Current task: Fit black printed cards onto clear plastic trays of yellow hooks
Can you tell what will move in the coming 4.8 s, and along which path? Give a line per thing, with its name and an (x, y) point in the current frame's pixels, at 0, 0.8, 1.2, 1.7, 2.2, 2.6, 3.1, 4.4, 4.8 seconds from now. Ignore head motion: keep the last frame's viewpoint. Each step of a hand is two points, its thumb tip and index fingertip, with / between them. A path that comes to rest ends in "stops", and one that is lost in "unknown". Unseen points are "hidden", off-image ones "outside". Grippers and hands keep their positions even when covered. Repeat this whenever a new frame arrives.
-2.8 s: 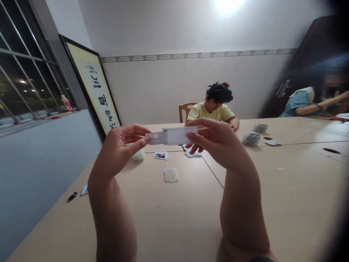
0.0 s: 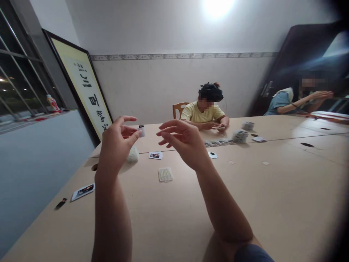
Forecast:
black printed sticker card: (141, 131) (155, 132) (156, 134) (181, 120) (196, 110) (193, 114) (201, 98) (187, 101) (185, 118)
clear plastic case of yellow hooks: (165, 174) (165, 174) (165, 174) (165, 174) (165, 174) (169, 173) (168, 151) (186, 121) (166, 122)
left hand: (144, 131)/(139, 121) (158, 136)/(158, 119) (161, 140)/(163, 120) (163, 151)/(158, 140) (167, 170)/(166, 167) (167, 172)/(165, 169) (164, 150)/(162, 148) (165, 132)/(167, 126) (153, 131)/(154, 124)
right hand: (158, 133)/(160, 131) (159, 126)/(164, 127) (159, 131)/(165, 127) (183, 119)/(189, 118) (198, 115)/(205, 115) (196, 116)/(203, 114) (200, 114)/(206, 106) (192, 112)/(202, 104) (188, 115)/(202, 109)

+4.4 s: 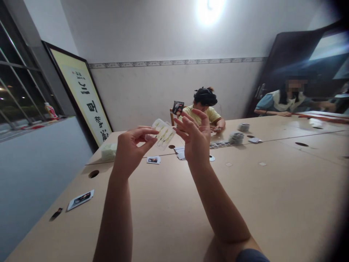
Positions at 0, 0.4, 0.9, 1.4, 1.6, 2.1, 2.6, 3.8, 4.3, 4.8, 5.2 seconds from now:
black printed sticker card: (178, 108) (176, 124) (171, 108) (191, 120) (196, 123) (198, 126) (198, 127) (175, 119) (176, 119) (174, 118) (173, 117)
clear plastic case of yellow hooks: (163, 134) (149, 133) (171, 145) (186, 143) (190, 146) (191, 148) (187, 148) (162, 149) (154, 150) (157, 149) (163, 150)
left hand: (158, 138)/(159, 133) (146, 138)/(147, 131) (171, 149)/(167, 133) (190, 156)/(188, 139) (188, 152)/(192, 141) (184, 153)/(191, 154) (178, 154)/(182, 155) (168, 147)/(173, 150) (138, 127)/(145, 129) (137, 126)/(144, 127) (152, 133)/(155, 131)
right hand: (182, 119)/(192, 111) (179, 122)/(192, 115) (188, 119)/(191, 113) (209, 119)/(204, 121) (214, 121)/(214, 121) (209, 121)/(222, 122) (191, 122)/(224, 122) (175, 126)/(198, 121) (181, 132)/(198, 125) (185, 128)/(196, 125) (194, 126)/(194, 122)

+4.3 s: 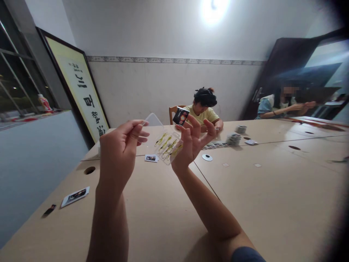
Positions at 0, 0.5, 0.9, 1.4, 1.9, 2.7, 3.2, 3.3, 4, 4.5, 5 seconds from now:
black printed sticker card: (181, 116) (178, 115) (177, 114) (189, 121) (194, 124) (202, 122) (202, 125) (200, 127) (183, 133) (182, 132) (185, 134)
clear plastic case of yellow hooks: (168, 146) (170, 146) (173, 147) (181, 144) (181, 142) (188, 154) (169, 138) (165, 139) (168, 138) (172, 139) (177, 143)
left hand: (142, 122)/(149, 125) (142, 121)/(148, 123) (157, 129)/(159, 128) (190, 148)/(190, 138) (180, 145)/(188, 140) (196, 158)/(189, 134) (176, 136)/(159, 131) (173, 136)/(157, 130) (171, 134)/(160, 124) (179, 140)/(165, 127) (179, 133)/(170, 130)
right hand: (186, 130)/(204, 123) (191, 126)/(201, 124) (200, 124)/(198, 120) (204, 124)/(212, 123) (197, 125)/(218, 123) (211, 130)/(228, 123) (206, 118)/(212, 118) (204, 117)/(208, 119) (180, 128)/(186, 121) (174, 131)/(176, 127) (178, 132)/(183, 128)

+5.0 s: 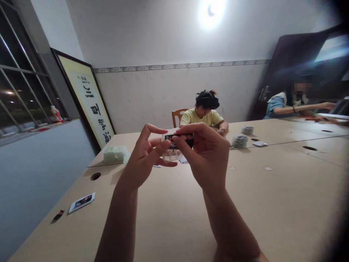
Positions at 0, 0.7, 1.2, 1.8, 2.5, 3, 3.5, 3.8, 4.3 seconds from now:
left hand: (172, 139)/(166, 136) (172, 138)/(165, 137) (172, 139)/(165, 138) (174, 138)/(166, 138) (169, 135)/(165, 138) (163, 129)/(157, 135) (167, 138)/(164, 137) (168, 137)/(164, 134) (169, 138)/(165, 138)

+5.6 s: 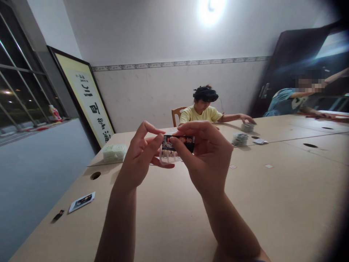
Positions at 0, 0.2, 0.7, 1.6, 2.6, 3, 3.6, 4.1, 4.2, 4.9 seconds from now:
left hand: (166, 133)/(160, 136) (163, 129)/(160, 136) (159, 128)/(160, 137) (165, 136)/(162, 137) (165, 133)/(161, 137) (165, 132)/(161, 137) (165, 133)/(162, 137) (167, 136)/(161, 137) stops

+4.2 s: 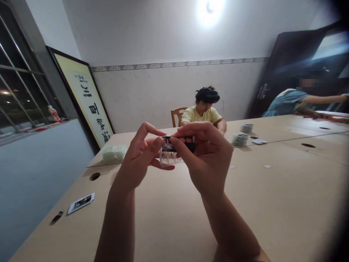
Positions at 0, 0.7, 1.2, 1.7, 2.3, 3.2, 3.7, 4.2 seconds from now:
black printed sticker card: (178, 143) (178, 143) (178, 143) (177, 141) (168, 138) (169, 138) (174, 140) (176, 140)
clear plastic case of yellow hooks: (170, 152) (170, 152) (170, 151) (170, 150) (164, 148) (167, 149) (171, 150) (174, 150)
left hand: (166, 136)/(162, 138) (168, 138)/(161, 138) (167, 135)/(161, 139) (165, 134)/(159, 139) (158, 131)/(152, 135) (159, 135)/(152, 138) (166, 138)/(158, 142) (166, 134)/(157, 139)
right hand: (173, 139)/(179, 134) (171, 139)/(178, 133) (173, 139)/(179, 134) (170, 138)/(180, 127) (171, 136)/(182, 125) (179, 130)/(184, 139) (184, 130)/(188, 140) (185, 133)/(191, 140)

